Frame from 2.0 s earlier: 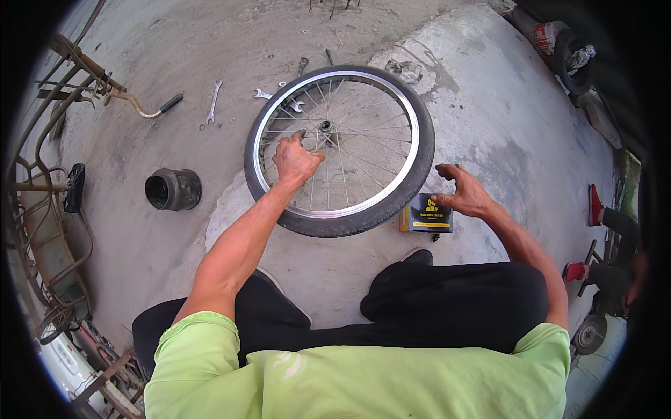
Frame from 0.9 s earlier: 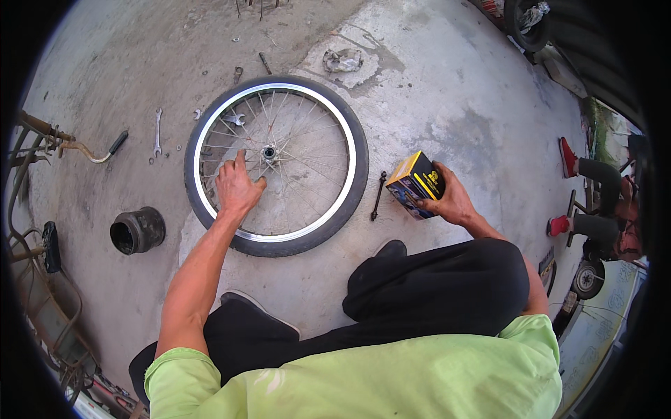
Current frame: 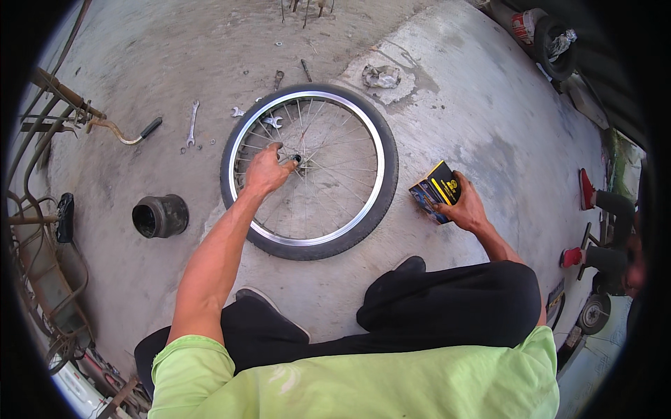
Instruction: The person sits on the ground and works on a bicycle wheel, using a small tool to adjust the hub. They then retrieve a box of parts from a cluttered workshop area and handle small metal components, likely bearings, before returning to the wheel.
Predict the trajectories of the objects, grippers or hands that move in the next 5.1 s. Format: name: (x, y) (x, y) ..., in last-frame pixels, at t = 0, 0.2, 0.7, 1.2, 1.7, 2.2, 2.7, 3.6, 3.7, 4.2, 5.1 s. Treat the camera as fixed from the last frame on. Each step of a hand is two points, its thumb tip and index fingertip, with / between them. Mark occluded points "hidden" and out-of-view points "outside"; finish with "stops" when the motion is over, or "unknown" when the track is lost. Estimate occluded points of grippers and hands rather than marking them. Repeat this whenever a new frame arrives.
spoked bicycle wheel with black tire: (309, 171) (309, 174) (298, 181) stops
black, yellow and blue cardboard box: (436, 193) (439, 193) (381, 140) (334, 134) (314, 141) (334, 145) (328, 152) (333, 156) (331, 156) (339, 182) (326, 165)
left hand: (295, 164)/(277, 147) (293, 160)/(275, 144) (351, 114)/(346, 83) (301, 99)/(303, 72) (288, 107)/(289, 76) (311, 113)/(309, 82) (295, 116)/(308, 98) (292, 115)/(325, 114) (290, 117)/(329, 114) (294, 133)/(349, 125) (285, 117)/(337, 105)
right hand: (438, 206)/(458, 172) (440, 205)/(461, 171) (393, 142)/(416, 109) (376, 122)/(378, 80) (351, 141)/(342, 77) (364, 144)/(352, 89) (388, 146)/(370, 109) (375, 146)/(367, 107) (373, 134)/(372, 112) (386, 120)/(392, 131) (361, 193)/(358, 164)

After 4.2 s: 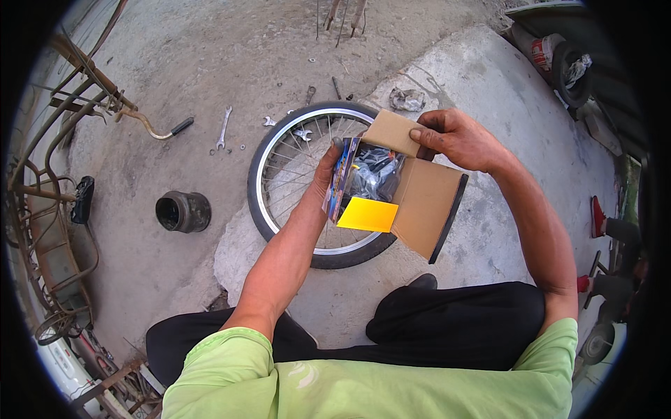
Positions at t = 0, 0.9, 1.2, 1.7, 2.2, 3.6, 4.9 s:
black, yellow and blue cardboard box: (367, 183) (359, 165) (348, 170) (340, 163) (358, 163) (372, 145) (393, 117)
left hand: (332, 137)/(378, 136) (325, 122)/(369, 117) (311, 127)/(356, 114) (297, 123)/(350, 109) (326, 120)/(362, 114) (340, 108)/(356, 94) (248, 54)/(297, 49)
right hand: (411, 131)/(415, 142) (388, 188)/(388, 164) (384, 221)/(382, 201) (395, 183)/(376, 149) (392, 184)/(389, 141) (398, 111)/(401, 93) (393, 90)/(390, 98)

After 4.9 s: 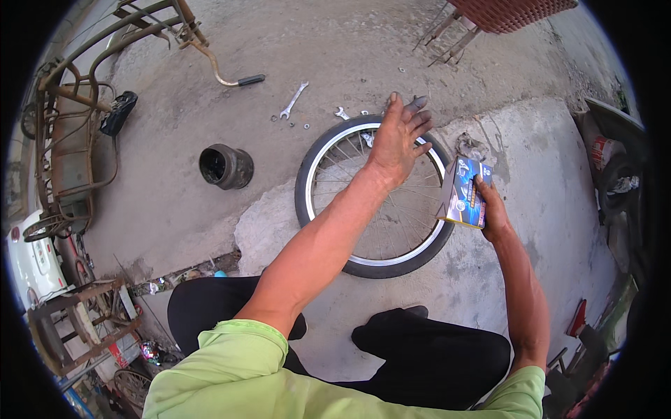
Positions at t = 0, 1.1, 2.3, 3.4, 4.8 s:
black, yellow and blue cardboard box: (465, 193) hidden hidden hidden outside

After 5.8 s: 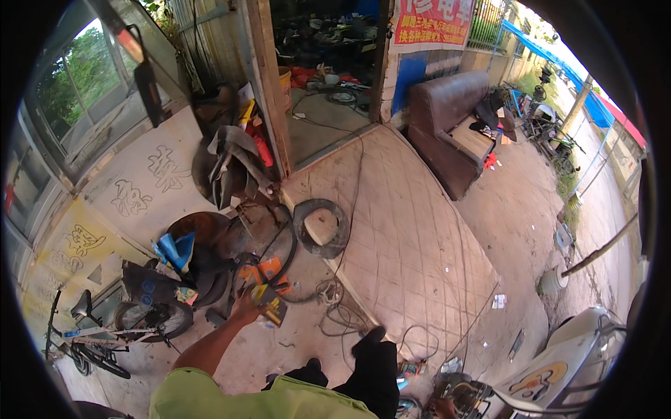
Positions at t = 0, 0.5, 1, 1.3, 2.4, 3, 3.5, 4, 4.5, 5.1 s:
black, yellow and blue cardboard box: (269, 305) (308, 241) (314, 189) (318, 125) (294, 61) (270, 30) (271, 19) (258, 25) (242, 23) (241, 16)
left hand: (266, 310)/(252, 285) (321, 216)/(299, 199) (327, 149)/(302, 149) (326, 89)/(309, 86) (300, 37)/(286, 40) (276, 12)/(265, 14) (275, 6)/(266, 7) (260, 12)/(251, 14) (242, 14)/(235, 15) (243, 10)/(239, 11)
right hand: (429, 401)/(428, 402) (495, 228)/(494, 231) (472, 121)/(474, 126) (456, 94)/(459, 101) (350, 19)/(351, 24) (351, 17)/(353, 19) (336, 7)/(336, 9) (315, 2)/(315, 4) outside outside/(285, 1)

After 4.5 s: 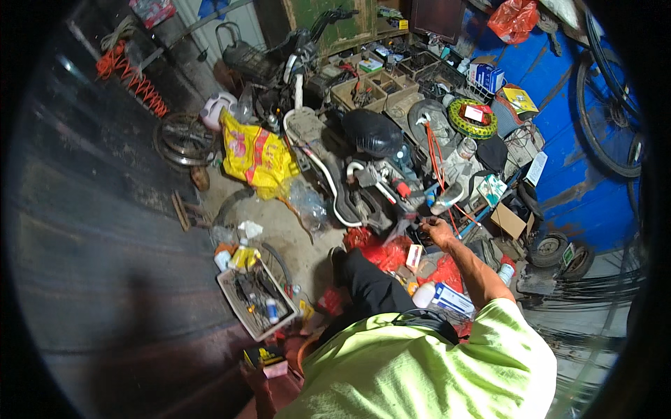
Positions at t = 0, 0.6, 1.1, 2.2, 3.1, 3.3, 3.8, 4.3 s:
black, yellow and blue cardboard box: (266, 360) (240, 215) (283, 137) (332, 109) (382, 115) (413, 87) (434, 70) (434, 70)
left hand: (261, 361)/(241, 358) (242, 197)/(229, 190) (295, 96)/(288, 86) (342, 57)/(334, 59) (377, 61)/(376, 66) (401, 37)/(405, 44) (380, 52)/(378, 58) (364, 54)/(363, 55)
right hand: (420, 225)/(419, 225) (389, 129)/(388, 128) (390, 93)/(387, 93) (377, 90)/(374, 90) stops

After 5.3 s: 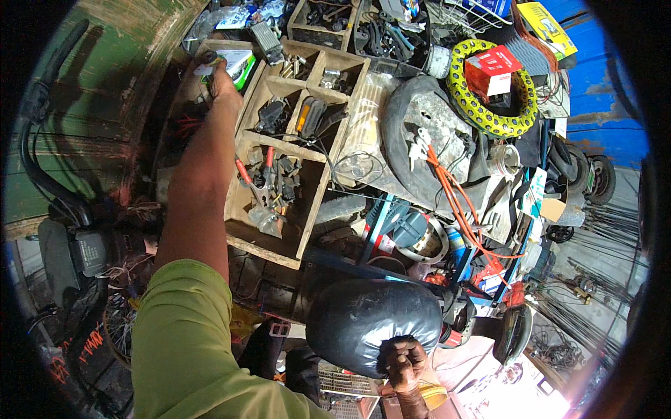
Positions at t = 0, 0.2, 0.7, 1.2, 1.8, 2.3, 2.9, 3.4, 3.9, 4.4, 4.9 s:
green plastic container of ball bearings: (232, 70) (237, 68) (233, 67) (222, 80) (217, 93) (224, 84) (218, 95) (199, 117) (327, 317) (331, 224) (299, 183)
white container lid with orange picture: (226, 64) (233, 64) (230, 63) (220, 66) (206, 84) (229, 72) (227, 87) (227, 87) (227, 87) (227, 87) (228, 61)
left hand: (223, 58)/(228, 62) (224, 64)/(229, 69) (228, 67)/(230, 73) (211, 80)/(217, 83) (224, 75)/(210, 86) (243, 81)/(211, 86) (219, 93)/(220, 92) (198, 133)/(208, 117) (286, 315)/(311, 269) (220, 153)/(229, 132) (232, 66)/(236, 64)
right hand: (401, 357)/(394, 350) (399, 357)/(395, 349) (399, 352)/(395, 345) (400, 361)/(396, 352) (395, 368)/(393, 358) (396, 359)/(395, 352) (395, 359)/(394, 350) (399, 371)/(393, 361) (388, 284)/(365, 248) (342, 217)/(341, 192) (324, 196)/(330, 175)

